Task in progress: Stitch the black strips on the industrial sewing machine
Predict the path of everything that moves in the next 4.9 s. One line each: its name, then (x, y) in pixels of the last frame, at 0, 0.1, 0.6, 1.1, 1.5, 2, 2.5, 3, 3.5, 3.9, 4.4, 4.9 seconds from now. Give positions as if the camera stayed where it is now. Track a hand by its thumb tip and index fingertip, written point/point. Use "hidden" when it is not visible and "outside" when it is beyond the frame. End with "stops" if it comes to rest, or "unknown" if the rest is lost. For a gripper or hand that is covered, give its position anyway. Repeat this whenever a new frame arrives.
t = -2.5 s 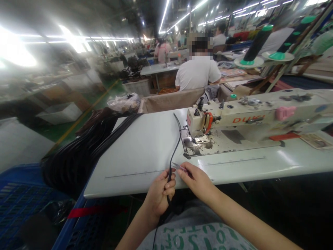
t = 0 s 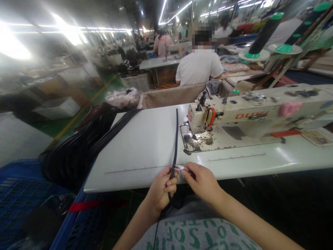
long black strip: (174, 163) (175, 163) (175, 162) (176, 163) (177, 164) (175, 162) (176, 163) (175, 161) (184, 158) (184, 161) (189, 160) (186, 158)
metal thread snips: (183, 168) (183, 169) (182, 169) (185, 171) (189, 165) (182, 170) (189, 164) (191, 175) (195, 177) (225, 184) (258, 182) (256, 181)
left hand: (176, 175)/(175, 169) (176, 175)/(175, 168) (176, 175)/(175, 169) (178, 176)/(178, 169) (178, 176)/(178, 169) (176, 175)/(176, 167) (177, 175)/(179, 166) (175, 165)/(179, 165) (188, 163)/(188, 161) (170, 145)/(169, 144) (150, 141)/(153, 142) (149, 142)/(152, 142)
right hand: (183, 169)/(186, 174) (183, 170)/(186, 175) (182, 170)/(185, 175) (179, 172)/(177, 166) (181, 167)/(181, 168) (183, 169)/(186, 177) (185, 164)/(191, 172) (182, 173)/(187, 183) (183, 178)/(188, 183) (211, 188)/(223, 193) (244, 183)/(236, 178) (242, 181)/(235, 177)

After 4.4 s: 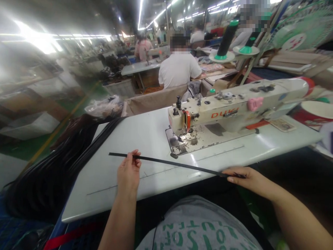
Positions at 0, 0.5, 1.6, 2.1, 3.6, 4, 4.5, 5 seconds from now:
long black strip: (174, 164) (171, 163) (176, 141) (168, 146) (172, 137) (172, 133) (173, 133) (179, 139)
metal thread snips: (238, 175) (237, 174) (216, 175) (211, 175) (191, 160) hidden hidden hidden
left hand: (132, 151)/(136, 151) (130, 152)/(135, 151) (150, 134)/(149, 134) (141, 122)/(142, 122) (178, 152)/(176, 141) (178, 154)/(178, 144) stops
right hand: (226, 179)/(220, 174) (224, 176)/(219, 173) (205, 178)/(205, 181) (198, 176)/(200, 182) (189, 159)/(185, 151) (187, 157)/(185, 149) (186, 154)/(184, 147) (185, 153)/(184, 146)

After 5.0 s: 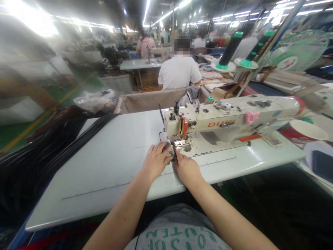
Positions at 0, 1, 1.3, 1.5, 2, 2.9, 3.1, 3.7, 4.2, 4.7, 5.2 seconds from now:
left hand: (170, 156)/(172, 147) (169, 158)/(171, 147) (169, 159)/(171, 148) (169, 162)/(173, 152) (168, 162)/(174, 155) (166, 162)/(174, 155) (166, 162)/(174, 155) (167, 162)/(174, 155) (168, 162)/(175, 155) (169, 160)/(177, 155) (165, 157)/(174, 149)
right hand: (177, 159)/(177, 151) (178, 165)/(177, 156) (177, 167)/(178, 158) (177, 167)/(178, 158) (177, 167)/(178, 159) (178, 167)/(178, 158) (178, 167)/(178, 157) (178, 167)/(178, 157) (177, 166)/(178, 156) (191, 161)/(187, 157) (192, 162)/(188, 157)

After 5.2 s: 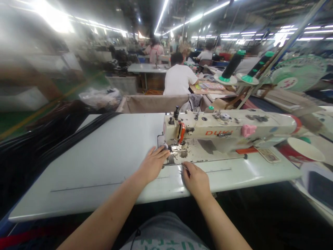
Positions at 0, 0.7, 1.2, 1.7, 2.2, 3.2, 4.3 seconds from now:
long black strip: (167, 147) (166, 145) (163, 136) (160, 129) (151, 137) (155, 157) (171, 163)
left hand: (161, 160)/(170, 154) (163, 157)/(170, 152) (167, 143)/(170, 140) (166, 144)/(169, 142) (164, 150)/(166, 150) (171, 161)/(170, 154) (175, 169)/(170, 157)

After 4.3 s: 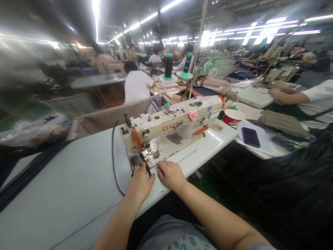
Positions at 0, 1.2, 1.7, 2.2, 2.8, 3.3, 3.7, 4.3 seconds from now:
long black strip: (147, 169) (142, 172) (148, 172) (151, 178) (150, 187) (147, 192) (147, 195) (148, 195)
metal thread snips: (160, 169) (162, 168) (167, 164) (171, 112) (167, 143) (159, 177) (153, 183) (151, 184)
left hand: (151, 172)/(144, 163) (153, 175)/(146, 162) (151, 175)/(146, 163) (154, 187)/(153, 182) (149, 179)/(149, 187) (146, 183)/(145, 189) (146, 183)/(144, 189) (147, 187)/(146, 193)
right hand: (161, 169)/(160, 168) (160, 167)/(158, 164) (165, 163)/(160, 160) (169, 112)/(165, 106) (164, 142)/(161, 140) (157, 180)/(157, 180) (153, 185)/(156, 185) (154, 184)/(156, 186)

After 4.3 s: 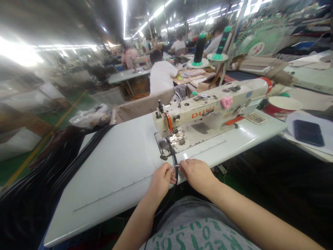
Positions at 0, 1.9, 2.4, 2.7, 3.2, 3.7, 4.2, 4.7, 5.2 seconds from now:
long black strip: (176, 175) (175, 173) (174, 171) (175, 170) (176, 169) (178, 168) (177, 162) (177, 162) (171, 150)
metal thread snips: (178, 166) (271, 178) (302, 181) (308, 183) (321, 187) (282, 179) (257, 181) (264, 180) (287, 173)
long black strip: hidden hidden hidden hidden hidden (306, 172) (292, 175) (303, 174) outside
left hand: (175, 168)/(174, 173) (171, 158)/(170, 149) (169, 163)/(175, 155) (169, 163)/(175, 156) (169, 162)/(175, 155) (170, 159)/(175, 153) (172, 158)/(176, 151) (170, 159)/(174, 154) (172, 159)/(173, 152)
right hand: (181, 166)/(183, 169) (266, 172)/(259, 171) (290, 174)/(296, 175) unknown

